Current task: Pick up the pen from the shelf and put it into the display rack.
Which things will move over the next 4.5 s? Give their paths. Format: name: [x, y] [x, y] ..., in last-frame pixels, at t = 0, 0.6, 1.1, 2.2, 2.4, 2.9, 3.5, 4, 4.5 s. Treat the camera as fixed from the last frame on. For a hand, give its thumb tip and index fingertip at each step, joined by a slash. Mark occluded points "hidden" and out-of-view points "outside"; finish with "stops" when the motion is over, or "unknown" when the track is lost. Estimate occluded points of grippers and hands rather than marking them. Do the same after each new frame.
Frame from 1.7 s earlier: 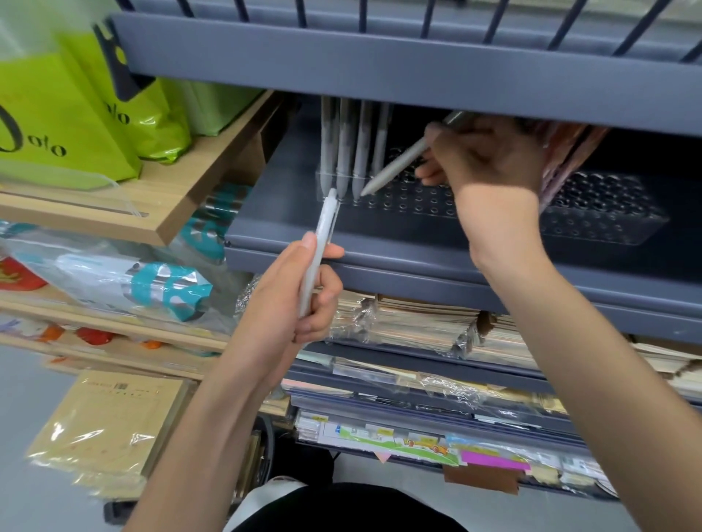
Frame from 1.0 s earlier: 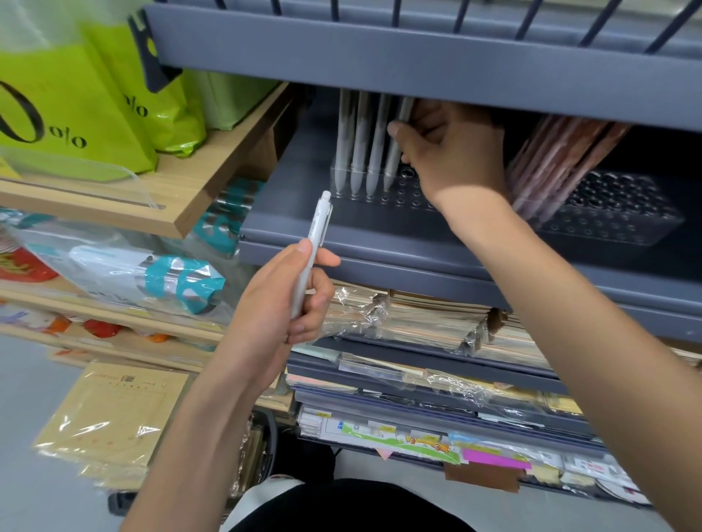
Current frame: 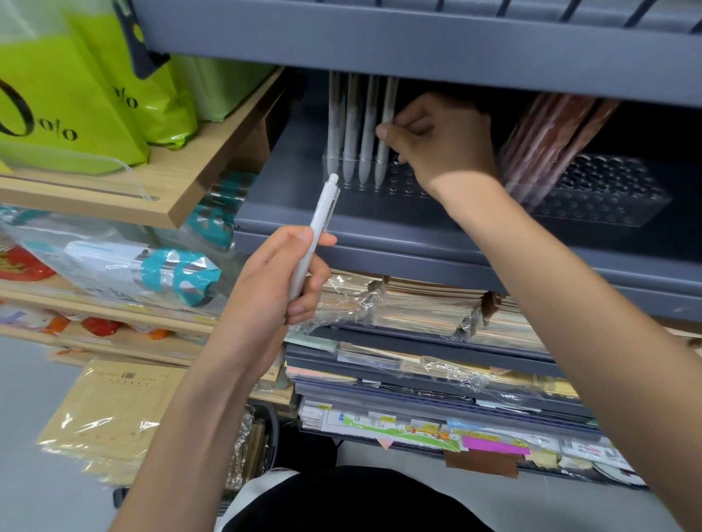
white click pen: [315, 234] [381, 194] [487, 119] [406, 118] [405, 120] [403, 123] hidden hidden hidden
left hand: [305, 232]/[334, 238] [341, 230]/[353, 240] [348, 230]/[334, 209] [339, 226]/[333, 208] [339, 227]/[333, 207] [336, 232]/[336, 214] [285, 462]/[297, 475] outside outside
right hand: [379, 124]/[395, 128] [400, 162]/[402, 168] [481, 122]/[500, 112] [413, 114]/[416, 94] [413, 113]/[415, 88] [424, 112]/[425, 100] outside outside outside

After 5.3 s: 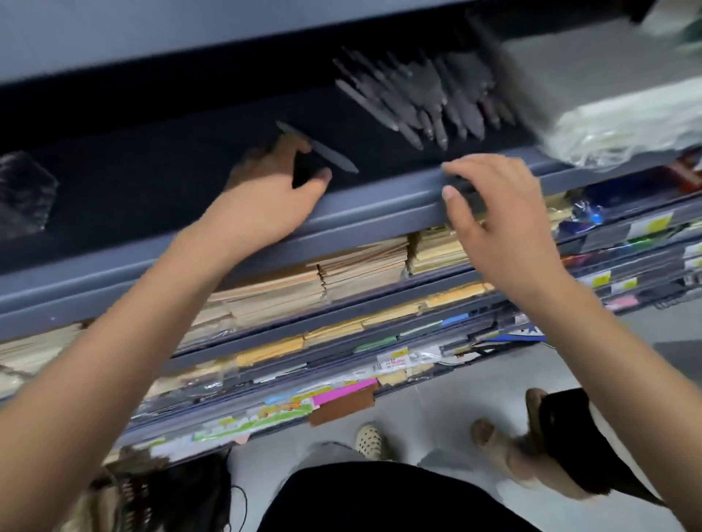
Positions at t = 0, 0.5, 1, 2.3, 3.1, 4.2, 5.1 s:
left hand: [325, 167]/[310, 144] [338, 100]/[325, 95] [377, 44]/[365, 41] [385, 50]/[381, 66] [365, 35]/[371, 65] [362, 48]/[371, 64] [379, 70]/[379, 67]
right hand: [452, 190]/[450, 168] [416, 146]/[427, 135] [393, 147]/[423, 141] [438, 133]/[438, 122] [395, 136]/[400, 133] [413, 136]/[411, 133] [411, 124]/[413, 125]

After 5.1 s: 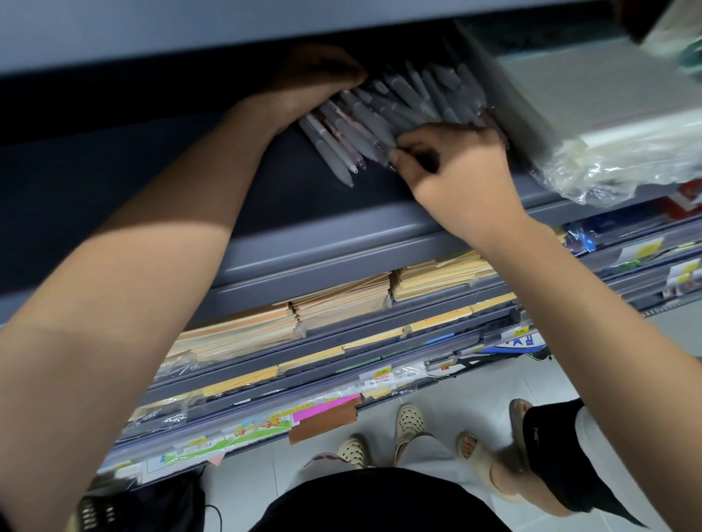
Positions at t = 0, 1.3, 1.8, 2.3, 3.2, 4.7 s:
bunch of grey and pink pens: [353, 129] [353, 129] [375, 136] [377, 131] [363, 144] outside
pale grey click pen: hidden [411, 111] [424, 114] [450, 116] [434, 126] outside
left hand: [362, 80]/[362, 76] [380, 78]/[373, 82] [402, 95]/[353, 132] [406, 133]/[376, 149] [358, 138]/[365, 139] outside
right hand: [396, 145]/[398, 145] [436, 121]/[436, 125] [449, 125]/[437, 132] [461, 136]/[448, 130] [440, 128]/[448, 119] outside

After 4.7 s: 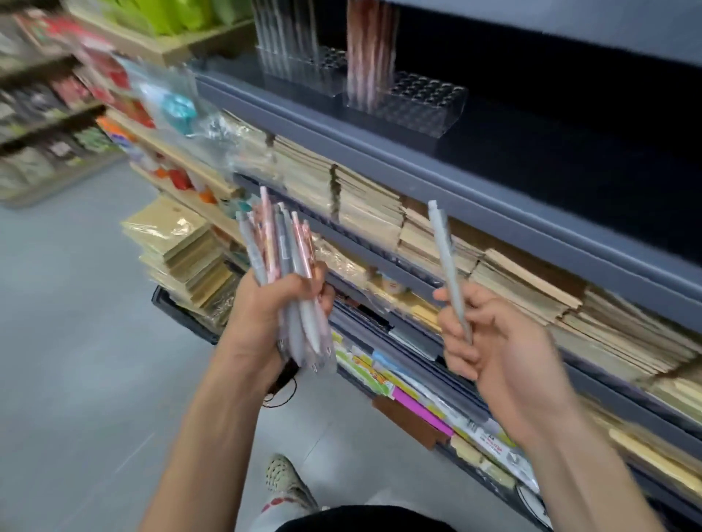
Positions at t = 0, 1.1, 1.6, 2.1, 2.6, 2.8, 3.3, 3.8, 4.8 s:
bunch of grey and pink pens: [287, 280] [200, 103] [216, 87] [219, 87] [214, 87] [213, 89] [223, 94] [247, 107] [277, 110]
pale grey click pen: [450, 269] [274, 93] [294, 35] [313, 25] [315, 33] [314, 33] stops
pink click pen: hidden [207, 82] [220, 64] [224, 69] [217, 71] [217, 72] [226, 85] [253, 97] [423, 52]
pink click pen: [269, 241] [183, 65] [200, 48] [207, 51] [199, 53] [198, 55] [210, 60] [239, 70] [273, 72]
left hand: [321, 293]/[316, 250] [206, 100]/[213, 85] [220, 78]/[225, 67] [218, 68]/[234, 73] [212, 72]/[227, 75] [214, 78]/[223, 76] [226, 88]/[230, 77] [245, 99]/[259, 94] [283, 99]/[297, 90]
right hand: [461, 308]/[430, 296] [274, 108]/[265, 99] [299, 48]/[296, 36] [326, 31]/[322, 35] [319, 29]/[330, 28] [320, 30]/[327, 31] [239, 35]/[249, 49] [258, 61]/[265, 71] [443, 63]/[443, 38]

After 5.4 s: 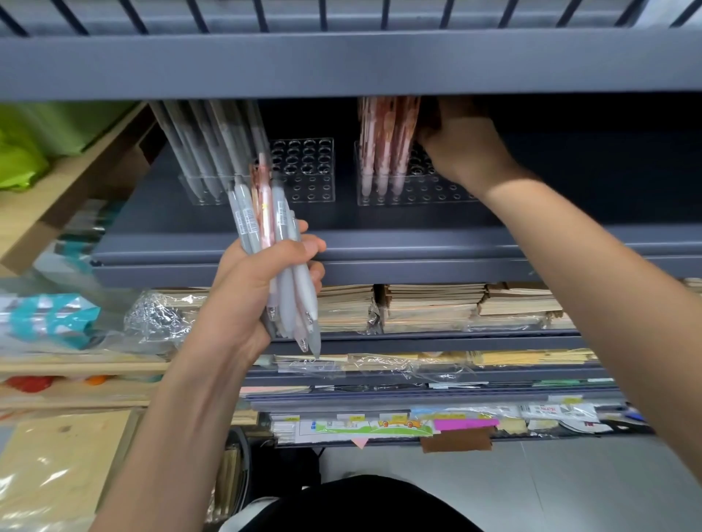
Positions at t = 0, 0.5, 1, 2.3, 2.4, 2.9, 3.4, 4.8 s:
bunch of grey and pink pens: [278, 261] [296, 253] [288, 259] [240, 283] [248, 290] [280, 291] [287, 268] [263, 276]
pink click pen: [267, 217] [290, 213] [289, 219] [267, 182] [277, 175] [423, 182] [450, 123] hidden
white click pen: hidden hidden hidden hidden hidden [296, 285] [312, 259] [296, 260]
left hand: [315, 246]/[307, 223] [335, 252]/[329, 225] [326, 264]/[324, 234] [275, 280]/[280, 246] [281, 293]/[283, 256] [315, 288]/[314, 260] [332, 259]/[323, 254] [309, 261]/[306, 257]
right hand: [424, 121]/[427, 94] [392, 143]/[388, 155] [287, 175]/[294, 178] [278, 140]/[278, 159] [297, 129]/[292, 155] [450, 153]/[437, 150] [496, 113]/[483, 110] [452, 119]/[436, 124]

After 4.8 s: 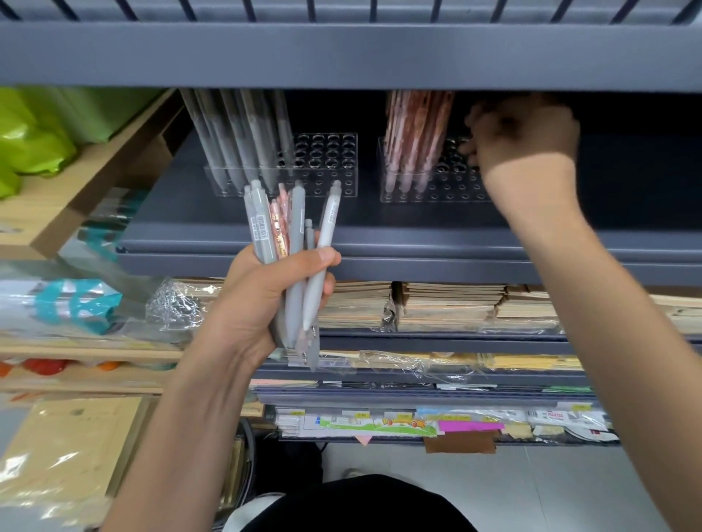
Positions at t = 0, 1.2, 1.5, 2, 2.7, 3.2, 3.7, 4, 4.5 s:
bunch of grey and pink pens: [290, 269] [192, 268] [160, 270] [150, 271] [194, 271] [227, 266] [214, 265] [191, 269] [190, 265]
white click pen: [322, 255] [300, 151] [293, 126] [284, 132] [273, 127] [273, 127] [273, 127] [273, 127] hidden
grey click pen: [310, 263] [219, 281] [189, 278] [183, 284] [226, 285] [280, 243] [273, 193] [304, 129] [277, 138]
left hand: [336, 256]/[332, 252] [237, 248]/[224, 234] [189, 248]/[193, 236] [167, 245]/[189, 240] [229, 255]/[243, 250] [268, 251]/[270, 253] [245, 249]/[247, 245] [223, 245]/[215, 247] [218, 241]/[216, 240]
right hand: [483, 118]/[465, 122] [310, 136]/[303, 126] [308, 95]/[309, 106] [279, 113]/[296, 113] [205, 212]/[214, 214] [290, 175]/[286, 177] [278, 174]/[271, 173] [332, 114]/[327, 110] [269, 109]/[282, 119]

